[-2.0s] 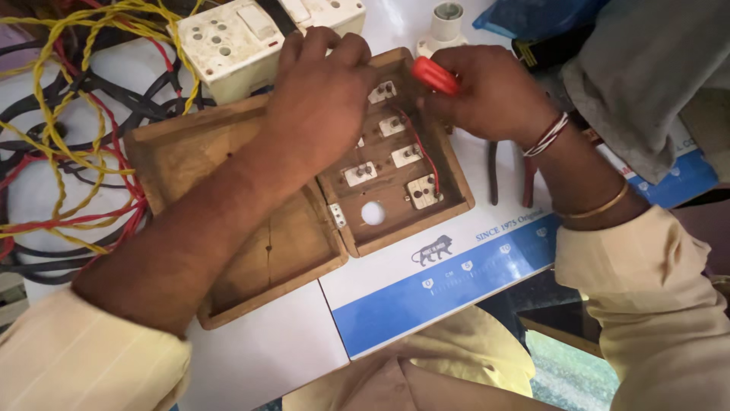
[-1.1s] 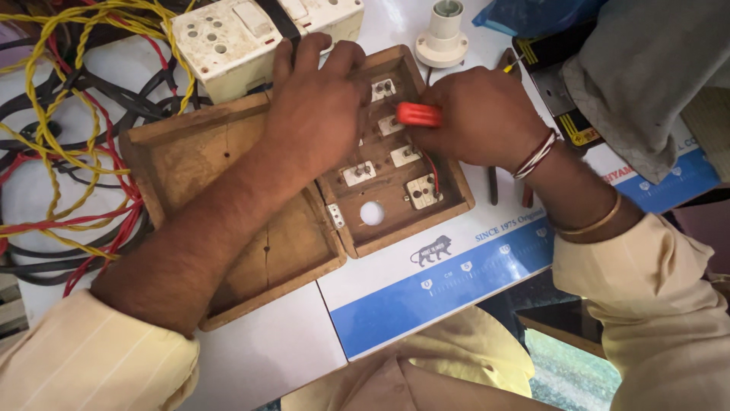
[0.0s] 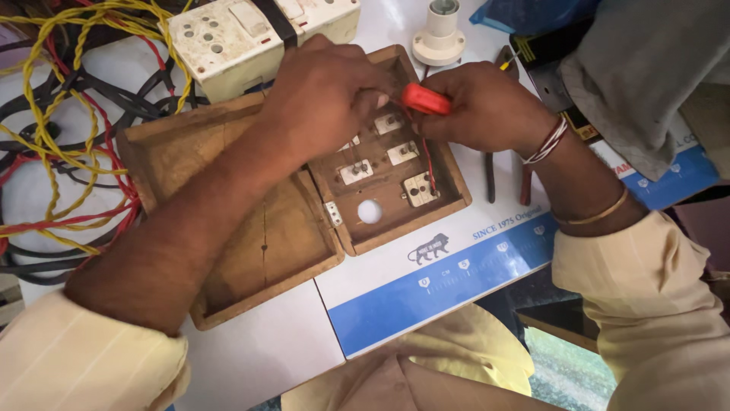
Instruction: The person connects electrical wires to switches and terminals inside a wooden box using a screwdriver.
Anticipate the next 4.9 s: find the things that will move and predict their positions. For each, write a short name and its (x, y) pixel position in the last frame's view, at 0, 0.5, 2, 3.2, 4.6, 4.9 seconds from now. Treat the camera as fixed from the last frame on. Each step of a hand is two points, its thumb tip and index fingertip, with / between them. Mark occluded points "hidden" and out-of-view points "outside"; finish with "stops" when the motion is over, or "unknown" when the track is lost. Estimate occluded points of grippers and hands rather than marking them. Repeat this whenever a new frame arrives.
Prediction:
left hand: (375, 100)/(386, 90) (372, 88)/(377, 82) (367, 109)/(378, 72) (388, 119)/(391, 112) (386, 128)/(391, 119) (381, 128)/(390, 120)
right hand: (420, 130)/(419, 112) (408, 129)/(401, 113) (417, 123)/(418, 102) (423, 115)/(428, 98) (417, 119)/(422, 95) (418, 122)/(423, 97)

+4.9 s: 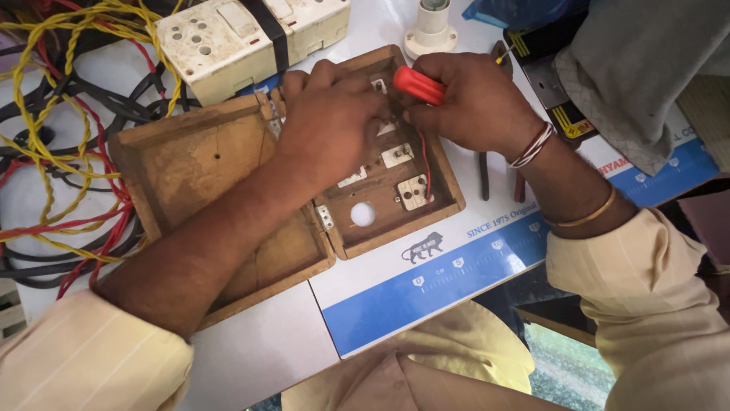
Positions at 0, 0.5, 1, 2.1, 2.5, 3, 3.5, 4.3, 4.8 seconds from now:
red-handled screwdriver: (419, 86) (417, 88) (416, 87) (427, 99) (429, 120) (435, 113) (508, 84) (489, 108) (483, 106)
left hand: (373, 125)/(383, 117) (378, 124)/(379, 121) (376, 126)/(380, 119) (376, 122)/(375, 118) (385, 129)/(386, 108) (382, 142)/(384, 133) (384, 138)/(390, 127) (381, 135)/(388, 132) (383, 135)/(391, 127)
right hand: (411, 119)/(415, 92) (413, 118)/(409, 96) (411, 118)/(413, 97) (418, 127)/(426, 98) (421, 148)/(433, 120) (425, 138)/(433, 116) (505, 90)/(485, 70) (450, 131)/(462, 102) (441, 133)/(450, 120)

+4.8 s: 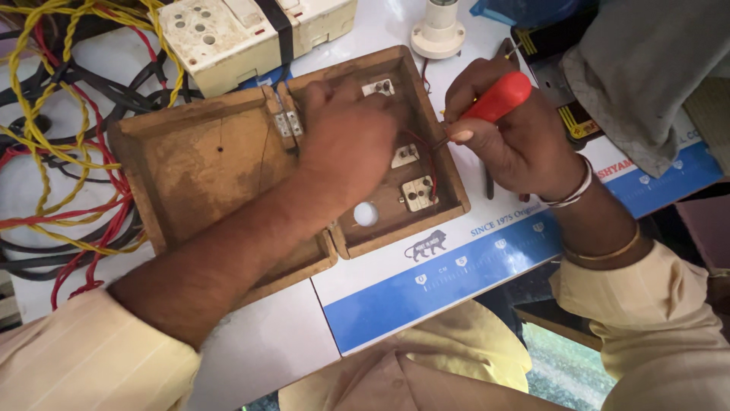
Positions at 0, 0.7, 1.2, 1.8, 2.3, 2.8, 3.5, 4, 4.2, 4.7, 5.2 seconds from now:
red-handled screwdriver: (495, 103) (498, 87) (566, 72) (434, 116) (428, 123) (432, 117) (430, 121) (425, 123) stops
short red wire: (427, 147) (426, 144) (425, 144) (431, 161) (434, 166) (431, 162) (430, 161) (432, 168) stops
left hand: (389, 130)/(397, 122) (382, 136)/(389, 135) (383, 137)/(386, 131) (384, 134)/(392, 125) (379, 126)/(392, 124) (377, 122)/(388, 113) (380, 114)/(388, 115) (370, 151)/(368, 142) (379, 162)/(379, 124) (383, 163)/(387, 115) (373, 149)/(379, 118)
right hand: (451, 130)/(460, 117) (468, 102)/(467, 94) (573, 43)/(562, 35) (418, 142)/(429, 124) (413, 141)/(421, 128) (417, 135)/(415, 121) (420, 143)/(417, 124) (412, 141)/(419, 123) (410, 142)/(418, 123) (407, 146)/(416, 132) (411, 145)/(408, 124)

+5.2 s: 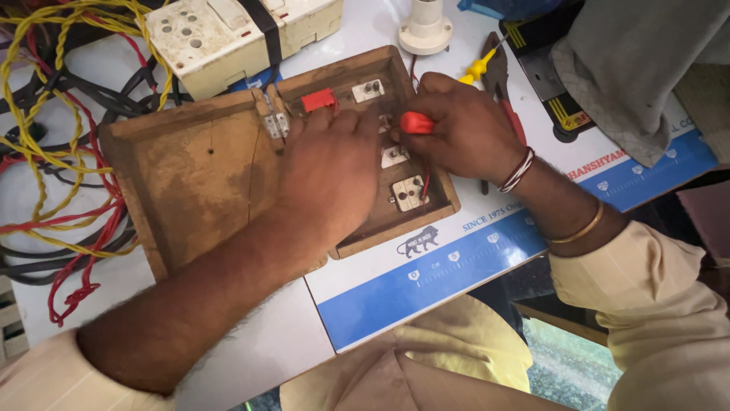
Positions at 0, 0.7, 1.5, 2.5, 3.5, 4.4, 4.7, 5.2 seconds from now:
left hand: (364, 148)/(369, 116) (368, 154)/(380, 125) (361, 140)/(369, 123) (369, 117)/(378, 121) (371, 118)/(377, 113) (377, 123)/(384, 107) (378, 122)/(385, 102) (371, 113)/(381, 97)

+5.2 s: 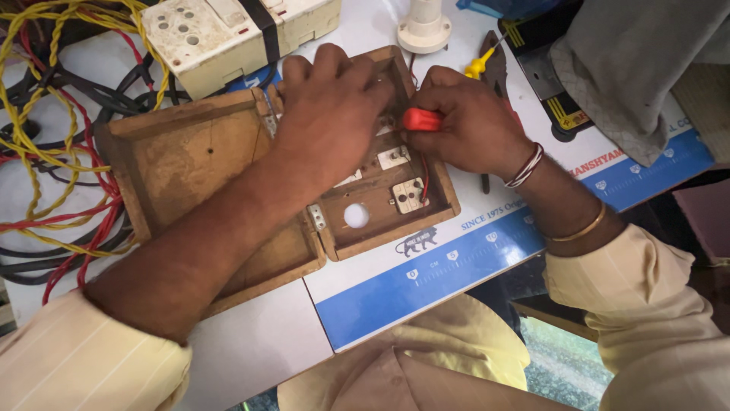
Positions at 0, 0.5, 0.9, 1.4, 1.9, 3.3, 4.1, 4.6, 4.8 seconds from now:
left hand: (372, 112)/(382, 96) (382, 134)/(384, 112) (371, 159)/(377, 137) (378, 182)/(386, 141) (380, 184)/(390, 147) (361, 185)/(381, 153) (376, 152)/(386, 137) (367, 141)/(376, 132) (372, 132)/(377, 125)

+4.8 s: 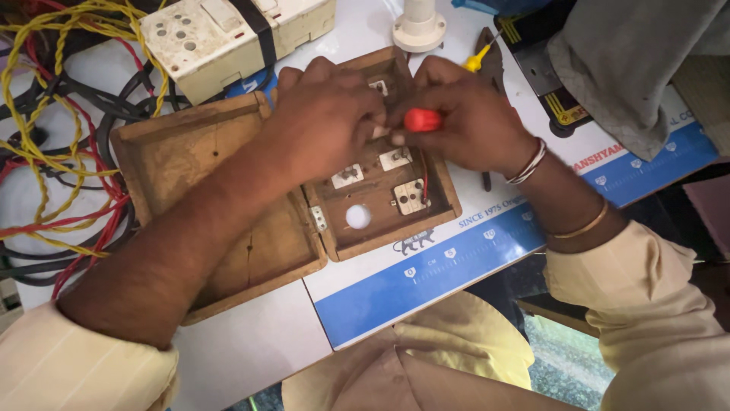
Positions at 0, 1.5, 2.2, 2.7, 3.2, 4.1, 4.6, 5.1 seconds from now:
red-handled screwdriver: (423, 120) (425, 108) (427, 109) (425, 111) (431, 105) (423, 122) (417, 123) (418, 127)
short red wire: (423, 167) (414, 155) (417, 153) (416, 155) (424, 158) (425, 166) (428, 171) (426, 175)
left hand: (369, 132)/(373, 124) (351, 67)/(348, 70) (386, 117)/(379, 108) (386, 98)/(375, 104) (379, 99)/(371, 105) (370, 123)/(371, 117) (372, 127)/(388, 108) (379, 128)/(385, 115)
right hand: (399, 147)/(393, 119) (403, 127)/(396, 112) (404, 129)/(403, 111) (396, 129)/(400, 109) (401, 126)/(397, 109) (409, 141)/(399, 119) (412, 144)/(408, 121) (413, 149)/(413, 122)

